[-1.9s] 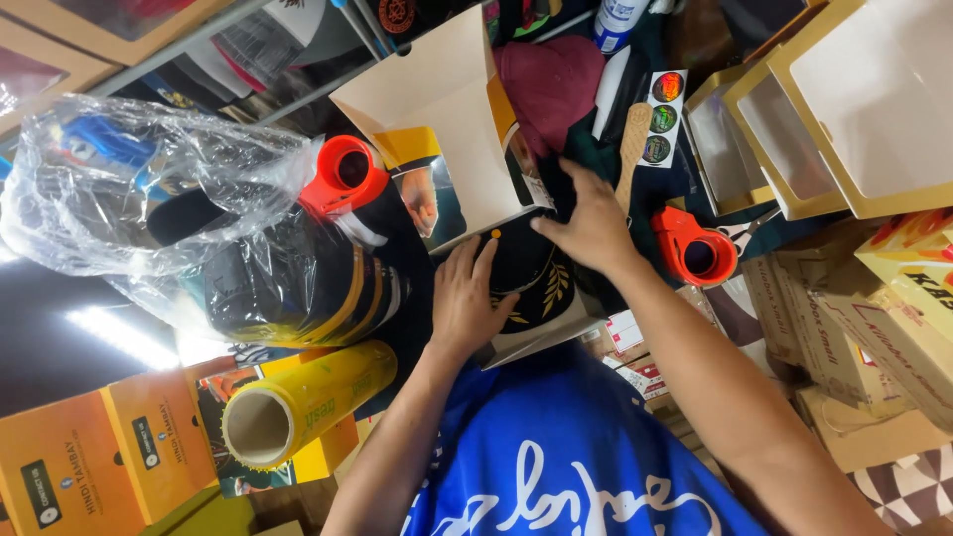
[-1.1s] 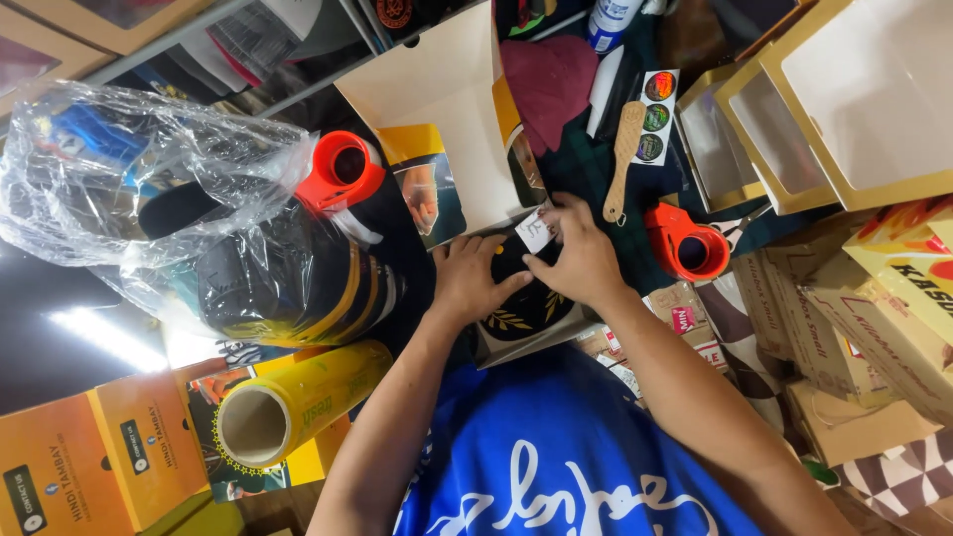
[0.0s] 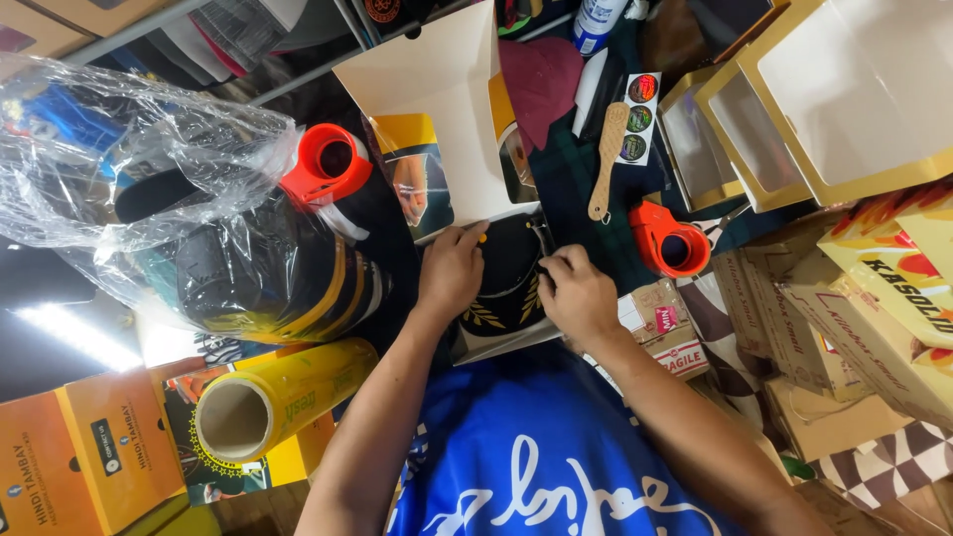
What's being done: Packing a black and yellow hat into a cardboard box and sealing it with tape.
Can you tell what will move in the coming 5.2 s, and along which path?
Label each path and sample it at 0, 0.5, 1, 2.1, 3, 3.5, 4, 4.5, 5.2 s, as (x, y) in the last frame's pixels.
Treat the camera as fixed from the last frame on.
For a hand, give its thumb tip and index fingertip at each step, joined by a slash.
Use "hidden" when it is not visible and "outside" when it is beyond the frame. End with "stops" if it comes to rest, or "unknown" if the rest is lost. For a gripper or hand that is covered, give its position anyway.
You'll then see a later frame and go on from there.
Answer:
black cap with yellow laurel embroidery: (505, 277) (496, 299) (496, 299) hidden hidden hidden hidden hidden hidden
orange and black Hindi Tambay hat box: (472, 211) (467, 221) (470, 250) (514, 318) (520, 313) (513, 324) (514, 308) (514, 304) (512, 299)
left hand: (475, 249)/(485, 226) (433, 210)/(389, 197) (447, 297)/(408, 246) (415, 373)/(398, 340) (474, 360)/(450, 347) (473, 355)/(465, 370) (475, 339)/(435, 324) (475, 338)/(466, 345) (457, 345)/(459, 343)
right hand: (549, 273)/(545, 262) (516, 189)/(539, 165) (554, 259)/(557, 234) (593, 348)/(598, 314) (596, 329)/(599, 335) (576, 355)/(595, 323) (571, 336)/(573, 323) (569, 338)/(572, 313) (572, 344)/(583, 317)

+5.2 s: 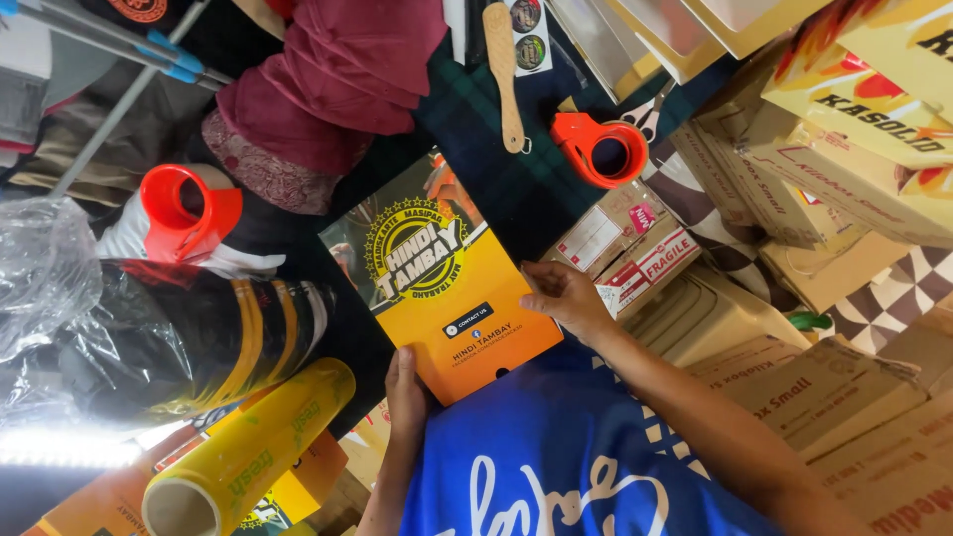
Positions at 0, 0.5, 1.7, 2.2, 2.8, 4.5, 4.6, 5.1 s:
orange and black Hindi Tambay hat box: (441, 280) (436, 277) (406, 247) (420, 241) (437, 264) hidden hidden hidden
left hand: (405, 344)/(413, 336) (408, 347)/(411, 338) (379, 317)/(290, 286) (444, 296)/(385, 235) (502, 295)/(461, 197) unknown
right hand: (518, 306)/(524, 271) (521, 298)/(525, 264) (480, 238)/(491, 170) (464, 269)/(465, 196) (531, 334)/(565, 255) unknown

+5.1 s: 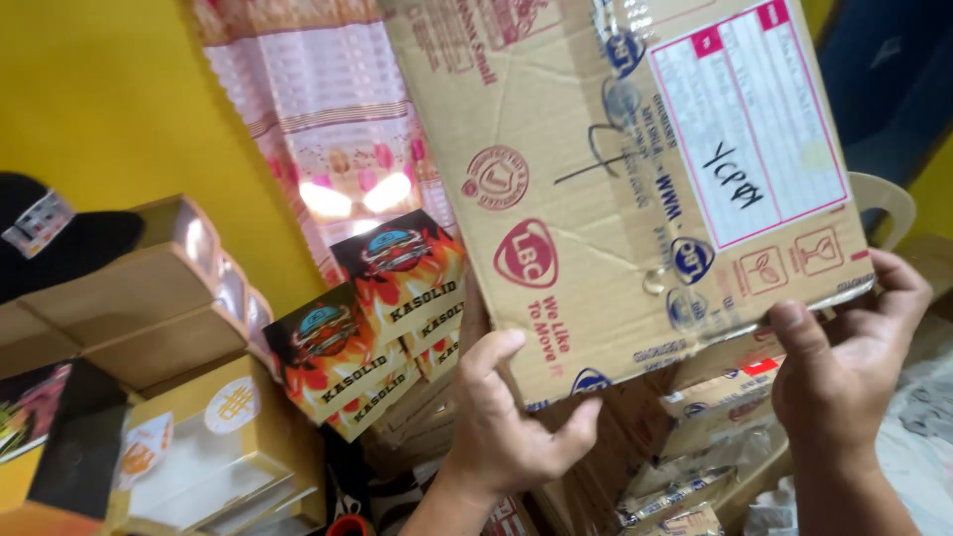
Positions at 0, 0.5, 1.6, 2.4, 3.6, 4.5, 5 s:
orange and black Hindi Tambay hat box: hidden (281, 197) (281, 197) outside outside outside outside
brown LBC cardboard shipping box: (625, 186) (512, 12) outside outside outside outside outside
left hand: (587, 397)/(519, 338) (413, 155)/(354, 125) outside outside outside outside outside
right hand: (793, 308)/(866, 259) (691, 100)/(737, 46) (469, 503)/(439, 495) (462, 489)/(421, 482) outside outside outside

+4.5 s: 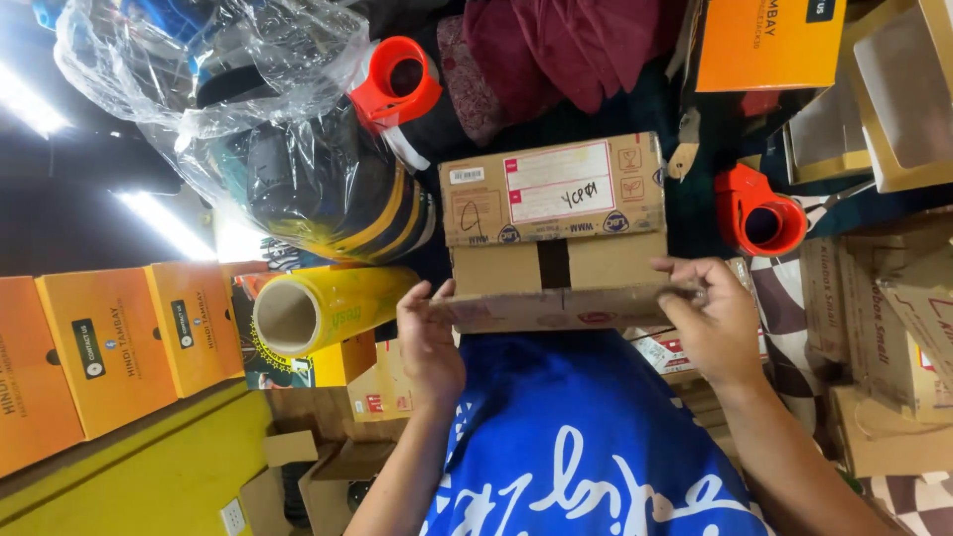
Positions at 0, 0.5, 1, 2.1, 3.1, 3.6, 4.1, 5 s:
orange and black Hindi Tambay hat box: (762, 57) (762, 57) (762, 57) (762, 57) (762, 57) outside (525, 305) (497, 270)
brown LBC cardboard shipping box: (554, 238) (554, 276) (549, 265) (522, 237) (536, 254) (535, 261) (518, 341) (533, 264)
left hand: (413, 308)/(426, 284) (480, 374)/(471, 319) (486, 336)/(472, 292) (464, 311)/(451, 311) (466, 253)/(457, 224) (460, 270)/(454, 222) (425, 182)/(428, 179) (416, 200)/(421, 144)
right hand: (658, 294)/(667, 277) (629, 364)/(657, 282) (589, 338)/(648, 273) (581, 295)/(618, 248) (753, 209)/(796, 163) (662, 33)/outside (651, 479)/(706, 324) (576, 312)/(579, 293)

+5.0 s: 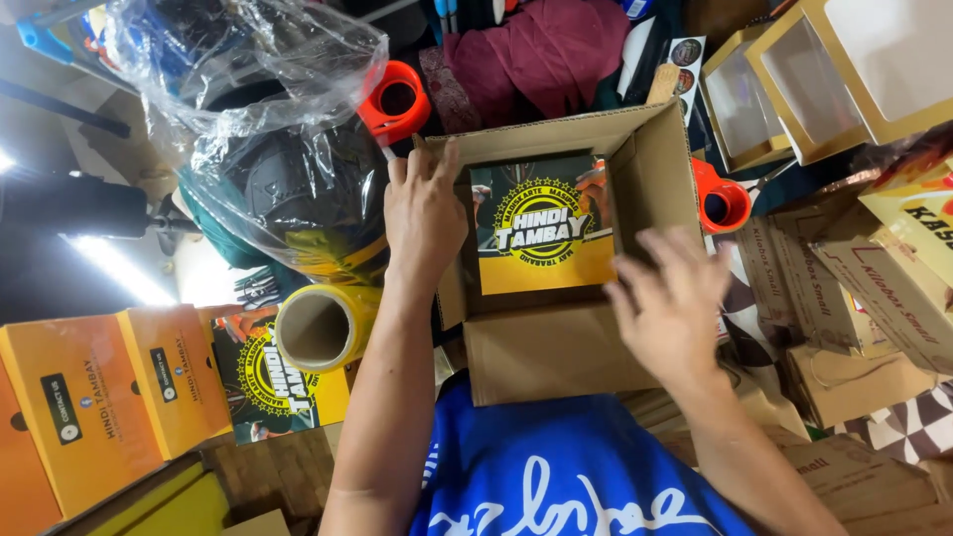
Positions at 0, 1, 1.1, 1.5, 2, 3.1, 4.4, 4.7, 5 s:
brown LBC cardboard shipping box: (554, 253) (563, 256) (552, 224) (554, 221) (576, 246) (606, 222) (588, 197) (589, 184) (589, 184)
red tape dispenser: (719, 199) (719, 199) (719, 199) (719, 199) (719, 199) (719, 199) (626, 253) (628, 248) (623, 232)
left hand: (447, 200)/(453, 146) (512, 233)/(495, 201) (521, 226)/(500, 219) (495, 248)/(488, 201) (547, 330)/(505, 274) (576, 210)/(564, 146) (572, 179)/(541, 136) (607, 185)/(598, 221) (556, 145)/(560, 155)
right hand: (613, 281)/(618, 260) (686, 364)/(680, 290) (763, 295)/(692, 270) (631, 253)/(660, 231) (657, 195)/(649, 172) (650, 267)/(690, 223) (639, 272)/(636, 265) (635, 262)/(637, 262) (630, 246)/(632, 254)

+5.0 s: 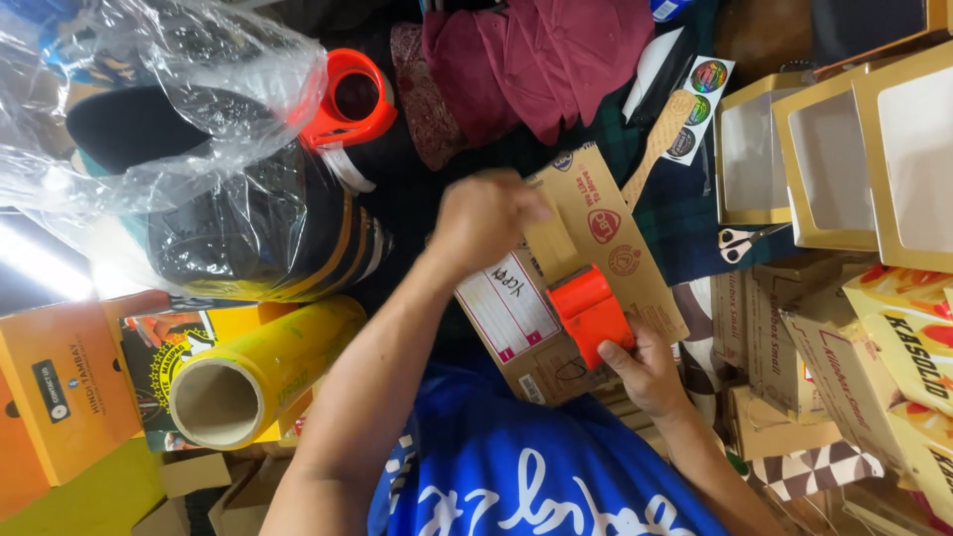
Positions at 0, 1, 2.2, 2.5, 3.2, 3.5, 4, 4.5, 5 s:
brown LBC cardboard shipping box: (566, 271) (557, 271) (582, 284) (591, 284) (609, 286) (610, 292) (582, 286) (581, 313) (579, 315)
red tape dispenser: (591, 313) (582, 318) (603, 348) (663, 436) (632, 394) (627, 417) (685, 351) (708, 329) (721, 282)
left hand: (534, 203)/(537, 214) (509, 198)/(532, 182) (575, 281)/(574, 227) (576, 278)/(573, 225) (585, 278)/(577, 221) (578, 276)/(577, 221) (578, 276)/(580, 222) (538, 303)/(498, 216) (607, 379)/(636, 326)
right hand: (594, 339)/(596, 343) (584, 334)/(596, 347) (610, 363)/(640, 377) (675, 461)/(700, 470) (638, 408)/(659, 425) (635, 417)/(649, 428) (662, 336)/(661, 357) (686, 327)/(691, 340) (727, 312)/(726, 316)

